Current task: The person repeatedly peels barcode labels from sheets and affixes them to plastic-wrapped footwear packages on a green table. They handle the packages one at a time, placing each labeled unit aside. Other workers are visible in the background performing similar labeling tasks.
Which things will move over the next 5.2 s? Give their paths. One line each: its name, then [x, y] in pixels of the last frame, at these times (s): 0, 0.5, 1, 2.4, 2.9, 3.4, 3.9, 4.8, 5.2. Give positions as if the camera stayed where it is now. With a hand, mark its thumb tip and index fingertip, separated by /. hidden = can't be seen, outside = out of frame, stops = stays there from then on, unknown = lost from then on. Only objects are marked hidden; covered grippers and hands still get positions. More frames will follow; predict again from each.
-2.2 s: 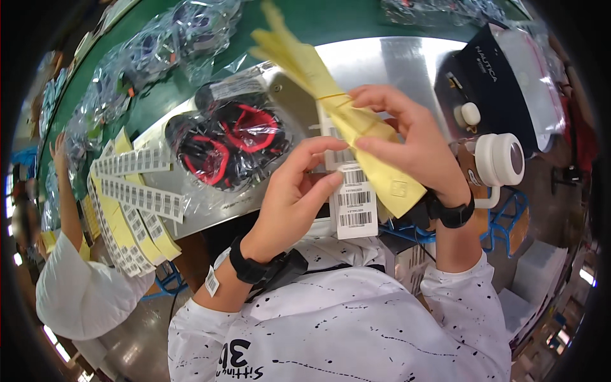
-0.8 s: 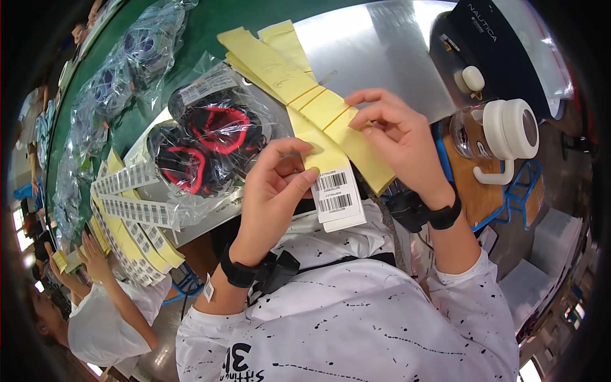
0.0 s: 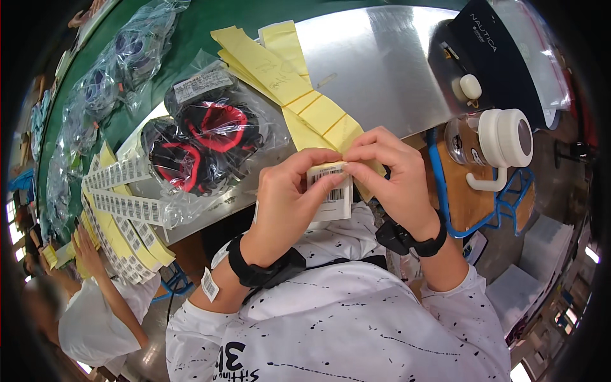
bundle of yellow label backing strips: [304, 107] [306, 104] [305, 97] [498, 56] [482, 54] stops
bagged black and red shoes: [202, 138] [202, 138] [202, 138] [202, 138] [202, 138] [202, 138] [209, 124] [209, 127] [207, 123]
small white barcode label: [327, 175] [342, 175] [341, 57] [520, 51] [530, 61] [545, 77] outside [251, 71] [257, 75]
left hand: [332, 178]/[330, 160] [335, 187]/[332, 154] [319, 173]/[312, 161] [347, 222]/[352, 206] [348, 224]/[355, 206] [318, 236]/[325, 208] [212, 132]/[195, 91] [246, 166]/[238, 117] [247, 159]/[241, 108]
right hand: [351, 166]/[354, 161] [374, 163]/[382, 162] [350, 133]/[358, 79] [529, 99]/[523, 65] [527, 115]/[541, 73] [511, 153]/[534, 97] [233, 46]/outside [242, 46]/[250, 48] [244, 64]/[255, 49]

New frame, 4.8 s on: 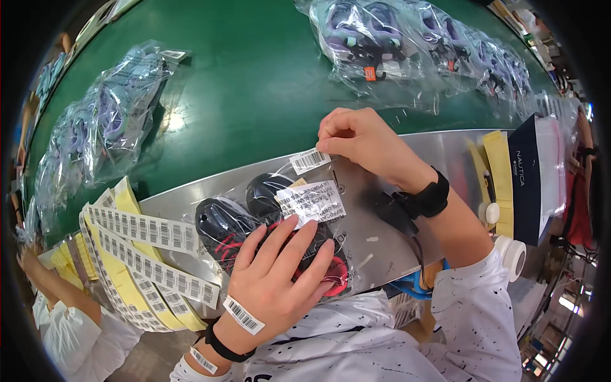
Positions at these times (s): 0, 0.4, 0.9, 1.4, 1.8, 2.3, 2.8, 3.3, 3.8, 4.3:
bagged black and red shoes: [274, 227] [280, 229] [291, 245] [280, 230] [277, 231] [162, 96] [149, 97] stops
long barcode label strip: [143, 228] [143, 228] [143, 228] [143, 228] [143, 228] [143, 228] [143, 228] [139, 235] [208, 317] [309, 373]
small white barcode label: [309, 159] [311, 161] [200, 48] stops
left hand: [322, 283]/[327, 246] [323, 278]/[333, 240] [285, 307]/[288, 282] [291, 297]/[307, 270] [293, 301]/[308, 275] [116, 133]/[119, 90] [179, 300]/[158, 282] [210, 285]/[178, 266] [156, 286]/[168, 278] [285, 319]/[280, 294]
right hand: [322, 147]/[327, 149] [315, 163]/[329, 148] [389, 151]/[385, 153] [395, 156]/[391, 156] [389, 163]/[385, 161] [395, 154]/[391, 152] [275, 213]/[275, 194] [188, 228]/[186, 205] [238, 309]/[244, 307] [290, 305]/[294, 300]

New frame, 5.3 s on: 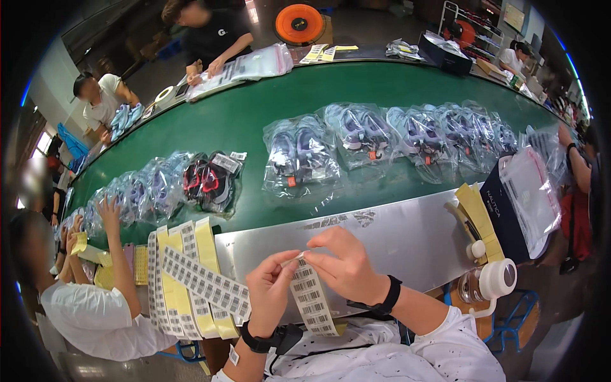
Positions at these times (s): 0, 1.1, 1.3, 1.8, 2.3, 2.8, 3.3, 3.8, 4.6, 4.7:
long barcode label strip: [310, 294] [286, 235] [285, 237] [295, 201] [322, 221] [325, 221] [323, 214] [319, 211] [328, 221] [336, 220]
bagged blue and purple shoes: [299, 155] [299, 155] [299, 155] [299, 155] [289, 140] [243, 138] stops
bagged blue and purple shoes: [363, 132] [363, 132] [363, 132] [363, 132] [363, 132] [363, 132] [363, 132] [363, 132] [363, 132] [336, 130]
small white barcode label: hidden [290, 211] [285, 211] [258, 145] [285, 96] [295, 91] [291, 88] [271, 110] [267, 102] [267, 102]
left hand: [295, 267]/[295, 253] [302, 231]/[299, 215] [299, 229]/[295, 213] [289, 174]/[285, 155] [286, 202]/[287, 195] [294, 212]/[296, 203] [300, 210]/[302, 201] [303, 209]/[305, 201] [313, 205]/[304, 192] [312, 204]/[307, 193]
right hand: [312, 261]/[311, 255] [308, 215]/[307, 208] [308, 214]/[306, 207] [300, 156]/[300, 151] [301, 145]/[302, 113] [298, 123]/[309, 109] [305, 107]/[310, 102] [287, 121]/[290, 120] [342, 112]/[342, 100] [346, 136]/[345, 115]

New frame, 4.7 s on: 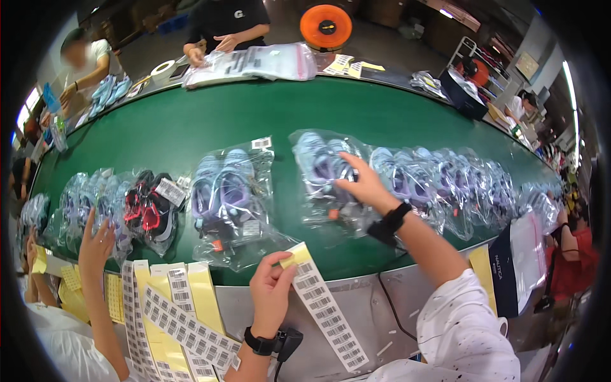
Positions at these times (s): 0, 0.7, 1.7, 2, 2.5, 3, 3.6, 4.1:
long barcode label strip: [325, 308] [323, 317] [345, 307] [350, 307] [349, 306] [359, 310] [366, 316] [362, 311]
bagged blue and purple shoes: [327, 172] [293, 180] stops
bagged blue and purple shoes: [399, 179] [399, 179] [399, 179] [399, 179] [399, 179] [345, 171] stops
small white barcode label: hidden [307, 272] [335, 140] [327, 151] [328, 144] stops
small white barcode label: hidden hidden hidden hidden hidden hidden [395, 266] [450, 139]
left hand: [293, 270]/[287, 255] [300, 273]/[298, 260] [321, 277]/[307, 255] [324, 278]/[311, 257] [326, 277]/[311, 250] [334, 279]/[327, 258] [344, 286]/[338, 267] [345, 282]/[332, 260]
right hand: [338, 182]/[341, 154] [322, 269]/[320, 262] [326, 144]/[329, 145] [318, 153]/[322, 155] [364, 146]/[366, 141] [351, 203]/[360, 171] [364, 273]/[365, 268] [386, 162]/[383, 157]

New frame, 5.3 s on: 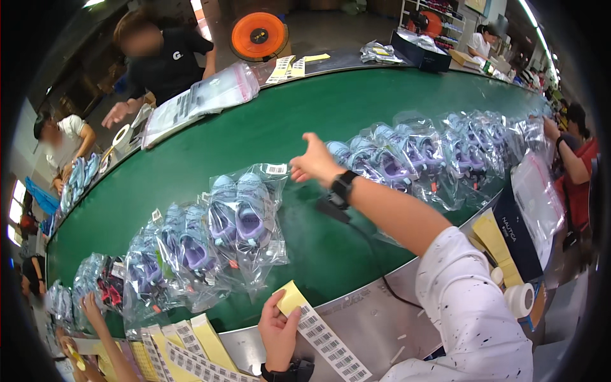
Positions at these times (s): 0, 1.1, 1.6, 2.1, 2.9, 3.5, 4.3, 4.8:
long barcode label strip: [323, 336] [344, 332] [342, 330] [350, 333] [365, 315] [373, 306] [386, 311] [399, 301]
bagged blue and purple shoes: [372, 162] [286, 196] [287, 201] stops
bagged blue and purple shoes: [418, 153] [418, 153] [418, 153] [418, 153] [418, 153] [407, 158] [353, 175] [353, 175]
small white barcode label: hidden hidden hidden [324, 312] [331, 151] stops
small white barcode label: hidden hidden hidden hidden hidden hidden [377, 289] [402, 284]
left hand: [298, 310]/[282, 291] [325, 309]/[309, 286] [317, 308]/[309, 294] [327, 303]/[322, 289] [344, 296]/[326, 277] [351, 293]/[328, 273] [354, 288]/[351, 278] [381, 287]/[365, 267]
right hand: [293, 161]/[301, 139] [313, 156]/[323, 146] [348, 211]/[345, 200] [342, 294]/[341, 291] [329, 149]/[334, 148] [400, 130]/[399, 114] [371, 280]/[368, 274] [395, 267]/[399, 263]

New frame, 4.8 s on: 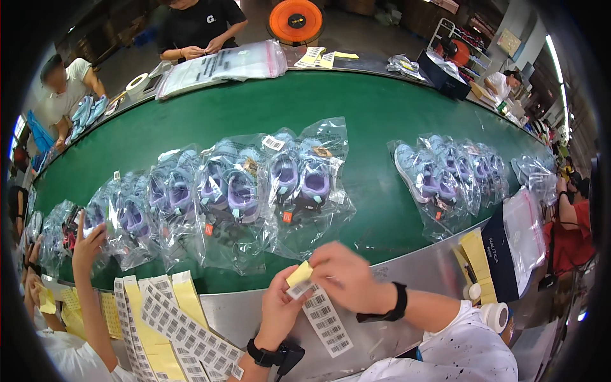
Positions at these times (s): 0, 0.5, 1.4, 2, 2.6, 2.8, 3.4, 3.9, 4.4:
long barcode label strip: [321, 310] [326, 309] [340, 298] [347, 304] [353, 304] [364, 292] [362, 289] [368, 287] [374, 285]
bagged blue and purple shoes: [425, 174] [425, 174] [419, 177] [354, 175] [354, 175] [354, 175] [354, 175] [344, 176] [345, 175]
small white barcode label: [300, 288] [331, 120] [339, 120] stops
small white barcode label: hidden hidden hidden [326, 274] [337, 276] [359, 273] [400, 137] [394, 131] [390, 124]
left hand: [309, 292]/[298, 267] [314, 290]/[301, 267] [328, 286]/[321, 269] [327, 281]/[323, 267] [341, 280]/[337, 265] [341, 281]/[331, 260] [345, 278]/[332, 258] [351, 275]/[338, 257] [358, 275]/[346, 256]
right hand: [318, 273]/[323, 269] [331, 121]/[335, 120] [435, 172]/[434, 166] [341, 271]/[335, 262] [354, 270]/[354, 267] [379, 253]/[381, 249] [390, 153]/[400, 141] [384, 145]/[393, 135] [400, 123]/[398, 123]

